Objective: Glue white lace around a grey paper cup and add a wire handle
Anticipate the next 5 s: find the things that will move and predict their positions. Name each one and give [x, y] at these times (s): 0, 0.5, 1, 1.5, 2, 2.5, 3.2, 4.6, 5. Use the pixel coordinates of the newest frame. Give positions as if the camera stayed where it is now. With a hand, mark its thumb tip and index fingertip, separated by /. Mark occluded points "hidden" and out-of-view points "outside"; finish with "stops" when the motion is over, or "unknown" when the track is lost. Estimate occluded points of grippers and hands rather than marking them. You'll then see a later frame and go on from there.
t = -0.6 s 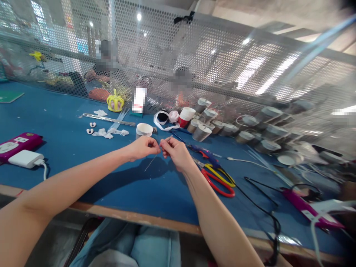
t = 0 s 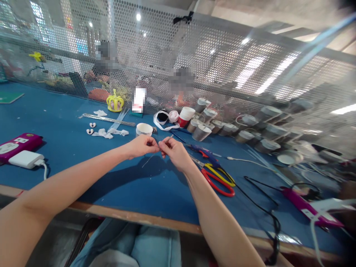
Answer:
right hand: [158, 142]/[162, 147] [164, 137]/[167, 144] [160, 139]/[163, 147] stops

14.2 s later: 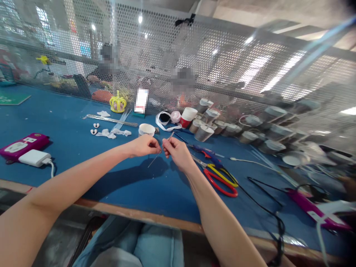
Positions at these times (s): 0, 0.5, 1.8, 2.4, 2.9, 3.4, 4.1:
thin silver wire: [161, 149] [162, 150] [160, 140] [160, 140] [163, 148] stops
left hand: [160, 152]/[158, 154] [162, 153]/[159, 154] [162, 140]/[158, 140] [163, 140]/[158, 140] [165, 152]/[160, 152] [161, 149]/[157, 151] [164, 152]/[159, 152]
right hand: [162, 138]/[164, 147] [161, 139]/[164, 148] [155, 146]/[158, 149] [156, 144]/[158, 148] [161, 143]/[163, 147] stops

